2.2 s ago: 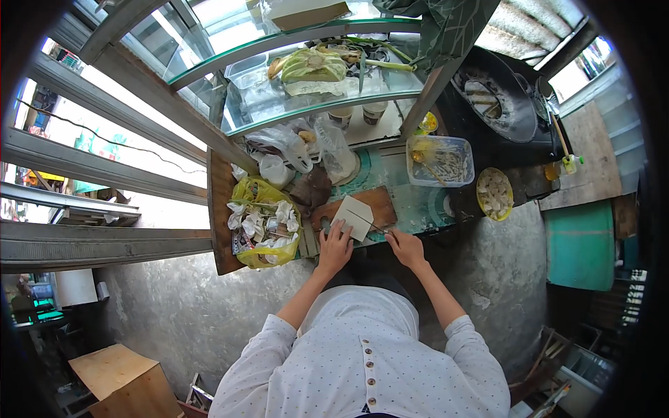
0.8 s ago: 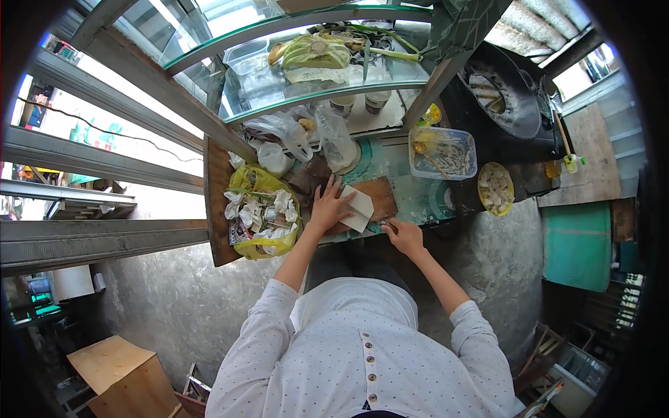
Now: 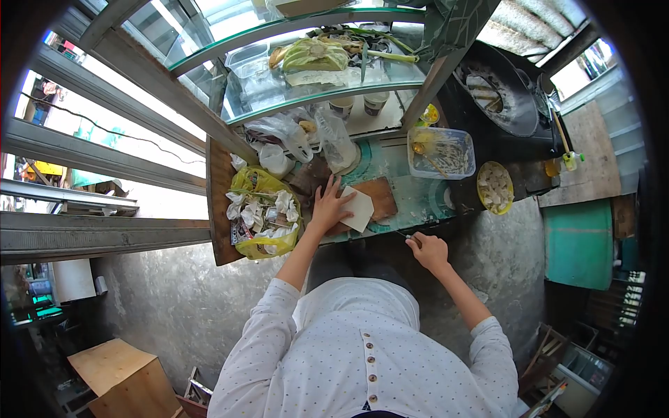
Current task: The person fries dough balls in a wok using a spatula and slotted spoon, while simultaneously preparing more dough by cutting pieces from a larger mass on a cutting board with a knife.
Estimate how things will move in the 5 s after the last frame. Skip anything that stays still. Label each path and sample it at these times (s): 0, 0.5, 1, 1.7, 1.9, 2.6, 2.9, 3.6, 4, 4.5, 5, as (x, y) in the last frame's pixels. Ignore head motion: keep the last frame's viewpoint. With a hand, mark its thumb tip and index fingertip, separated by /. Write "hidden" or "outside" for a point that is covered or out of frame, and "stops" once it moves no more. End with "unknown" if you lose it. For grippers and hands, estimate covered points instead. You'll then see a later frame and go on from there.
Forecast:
kitchen knife with wooden handle: (403, 235) (405, 235) (409, 234) (405, 236) (405, 235) (395, 240) (395, 239) (392, 222) (387, 220) stops
square dough wrapper: (356, 209) (358, 209) (361, 220) (354, 218) (355, 218) (353, 217) (357, 219) (368, 196) stops
left hand: (350, 217)/(356, 195) (354, 204)/(350, 185) (367, 192)/(366, 186) (342, 211)/(344, 204) (343, 210)/(344, 202) (341, 206)/(337, 202) (353, 223)/(355, 199) (368, 206)/(363, 187) stops
right hand: (409, 241)/(416, 243) (412, 247)/(413, 252) (417, 251)/(414, 257) (412, 249)/(409, 257) (412, 249)/(408, 257) (404, 252)/(401, 263) (404, 251)/(400, 263) (398, 233)/(399, 234) (392, 233)/(393, 232) stops

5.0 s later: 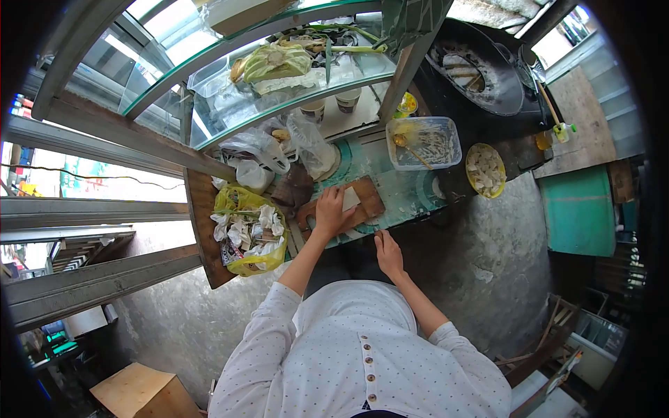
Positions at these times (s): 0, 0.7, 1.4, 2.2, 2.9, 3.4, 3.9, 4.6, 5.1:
kitchen knife with wooden handle: (373, 224) (349, 228) (348, 229) (348, 231) (365, 255) (375, 228) (376, 206) (395, 168) (395, 168)
square dough wrapper: hidden (348, 199) (348, 199) (348, 199) (348, 199) (348, 199) (351, 198) (368, 199) (353, 197)
square dough wrapper: (349, 199) (331, 208) (333, 207) (332, 211) (331, 211) (332, 209) hidden hidden (331, 206)
gold metal spoon: (412, 153) (412, 153) (412, 153) (412, 153) (412, 153) (412, 153) (412, 153) (412, 153) (417, 136)
left hand: (352, 207)/(344, 188) (330, 220)/(324, 202) (333, 219)/(333, 207) (332, 208)/(344, 199) (334, 214)/(340, 192) (329, 217)/(323, 201) (346, 207)/(343, 192) (361, 196)/(361, 191) (394, 184)/(389, 183)
right hand: (377, 237)/(381, 231) (360, 238)/(363, 235) (356, 240)/(362, 236) (355, 242)/(364, 241) (374, 268)/(381, 268) (381, 235)/(384, 237) (384, 216)/(385, 215) (428, 176)/(434, 168) (432, 131)/(429, 130)

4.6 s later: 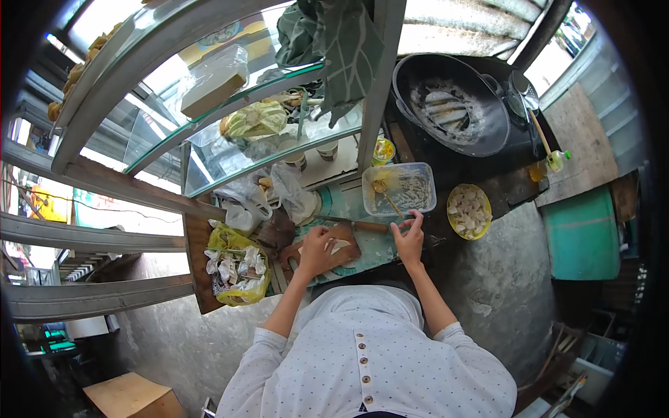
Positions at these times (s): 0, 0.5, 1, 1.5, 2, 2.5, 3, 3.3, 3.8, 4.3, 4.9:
square dough wrapper: (340, 246) (325, 245) stops
dough wrapper with filling: hidden hidden hidden hidden hidden (370, 203) (361, 202) (357, 200) (360, 207) (366, 220) (372, 224)
gold metal spoon: (390, 201) (393, 183) (391, 197) (394, 198) (403, 185) (407, 205) (396, 206) (391, 215) (390, 211) (395, 220) (399, 222)
left hand: (333, 243)/(332, 238) (367, 231)/(362, 230) (369, 233)/(366, 232) (370, 238)/(368, 238) (371, 234)/(369, 232) (361, 208)/(366, 200) (353, 210)/(358, 198) (349, 213)/(352, 197) (351, 215)/(358, 202) (353, 214)/(364, 212) (358, 217)/(370, 216)
right hand: (397, 224)/(404, 216) (401, 181)/(399, 179) (398, 199)/(394, 197) (402, 197)/(399, 197) (431, 170)/(420, 179) (436, 194)/(426, 200) (435, 205)/(416, 206) (434, 209)/(416, 212) (426, 208)/(412, 210) (422, 214)/(412, 214) (423, 217)/(413, 218)

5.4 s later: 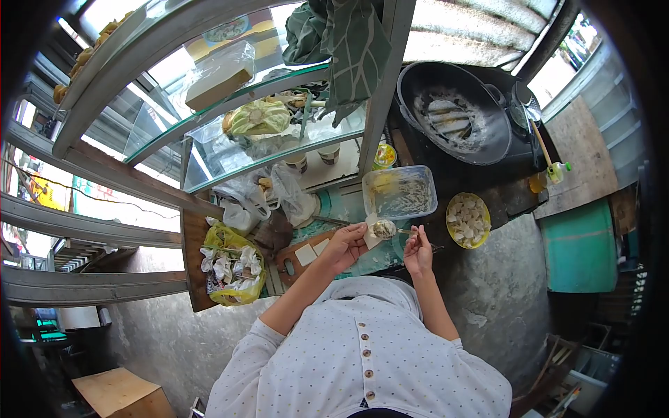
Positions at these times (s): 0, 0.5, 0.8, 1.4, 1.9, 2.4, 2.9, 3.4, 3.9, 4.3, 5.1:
dough wrapper with filling: (373, 234) (373, 239) (374, 239) (359, 227) (362, 222) (366, 246) (375, 256) (383, 249) (383, 248) (386, 263) (467, 248)
gold metal spoon: (401, 231) (403, 238) (406, 240) (417, 222) (400, 203) stops
left hand: (361, 224)/(373, 223) (364, 233)/(376, 232) (366, 235)/(377, 232) (351, 225)/(360, 222) (355, 224)/(359, 216) (359, 247)/(364, 243) (368, 258)/(375, 258) (376, 257)/(384, 253) (377, 256)/(385, 249) (376, 269)/(384, 253) (457, 254)/(469, 241)
right hand: (424, 226)/(415, 227) (425, 231)/(418, 234) (425, 233)/(419, 237) (443, 229)/(435, 230) (386, 225)/(385, 212) (380, 251)/(388, 231) (377, 266)/(407, 242) (392, 259)/(421, 243) (389, 257)/(413, 246) (390, 268)/(414, 261) (465, 256)/(483, 256)

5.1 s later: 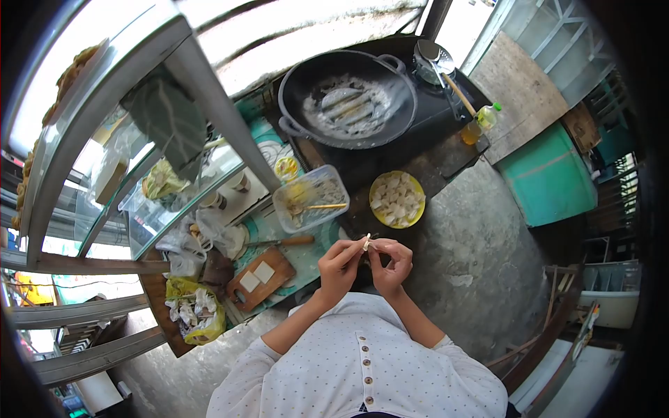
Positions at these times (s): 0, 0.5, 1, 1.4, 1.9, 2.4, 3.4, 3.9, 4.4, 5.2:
dough wrapper with filling: (367, 243) (410, 194) hidden hidden hidden hidden hidden hidden hidden hidden
yellow plate of dumplings: (397, 200) (397, 200) (397, 200) (397, 200) (403, 209) (354, 196) (325, 173) (330, 168) (332, 171) (327, 173)
small folded dumpling: hidden hidden hidden hidden hidden (370, 175) (360, 111) (345, 89) stops
small folded dumpling: hidden hidden hidden hidden hidden hidden hidden (353, 143) (346, 126) (343, 93)
left hand: (361, 251)/(365, 237) (350, 217)/(349, 213) (336, 215)/(336, 212) (378, 227)/(374, 221) (388, 224)/(380, 215) (351, 227)/(346, 213) (327, 201)/(315, 191) (330, 195)/(322, 188) (333, 196)/(327, 190) (331, 199)/(321, 190)
right hand: (369, 251)/(385, 247) (405, 195)/(405, 188) (354, 109)/(353, 93) (429, 207)/(431, 206) (428, 226)/(424, 222) (366, 180)/(371, 176) (365, 107)/(370, 106) (356, 149)/(357, 141) (354, 125)/(359, 124) (345, 131)/(350, 130)

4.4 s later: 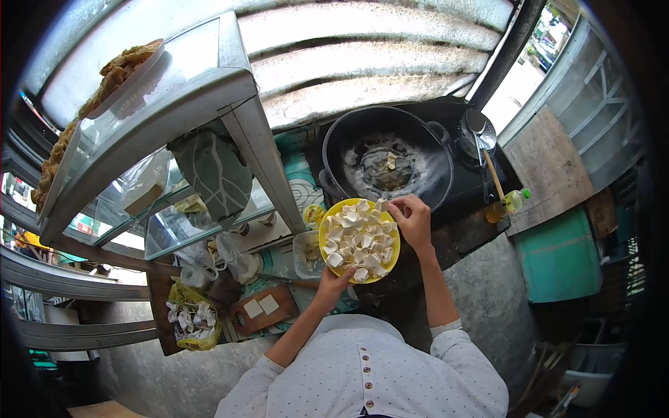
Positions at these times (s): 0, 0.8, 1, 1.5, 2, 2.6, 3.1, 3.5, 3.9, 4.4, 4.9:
yellow plate of dumplings: (359, 240) (352, 239) (352, 240) hidden hidden (346, 234) (345, 234) (350, 232) (342, 234) stops
small folded dumpling: (383, 205) (387, 169) (387, 169) (387, 169) (387, 169) (387, 169) hidden hidden hidden hidden hidden
small folded dumpling: hidden (373, 208) (385, 189) (382, 173) (382, 173) (382, 173) (382, 173) (382, 173) hidden hidden hidden
small folded dumpling: hidden hidden hidden (366, 220) (409, 176) stops
small folded dumpling: hidden hidden hidden hidden (376, 224) (375, 217) (368, 165) (374, 163) stops
small folded dumpling: hidden hidden hidden hidden (346, 201) (346, 201) (346, 201) (352, 196) (379, 182) (381, 172) (381, 172)
small folded dumpling: hidden hidden hidden hidden hidden hidden hidden hidden (345, 208) (360, 199) (389, 178)
right hand: (390, 205)/(394, 204) (380, 206)/(385, 205) (389, 188)/(393, 188) (370, 222)/(372, 213) (414, 169)/(419, 164) (384, 215)/(387, 212) (371, 163)/(374, 162) (357, 195)/(361, 192) (384, 177)/(389, 178) (367, 200)/(370, 196) (384, 202)/(387, 201)

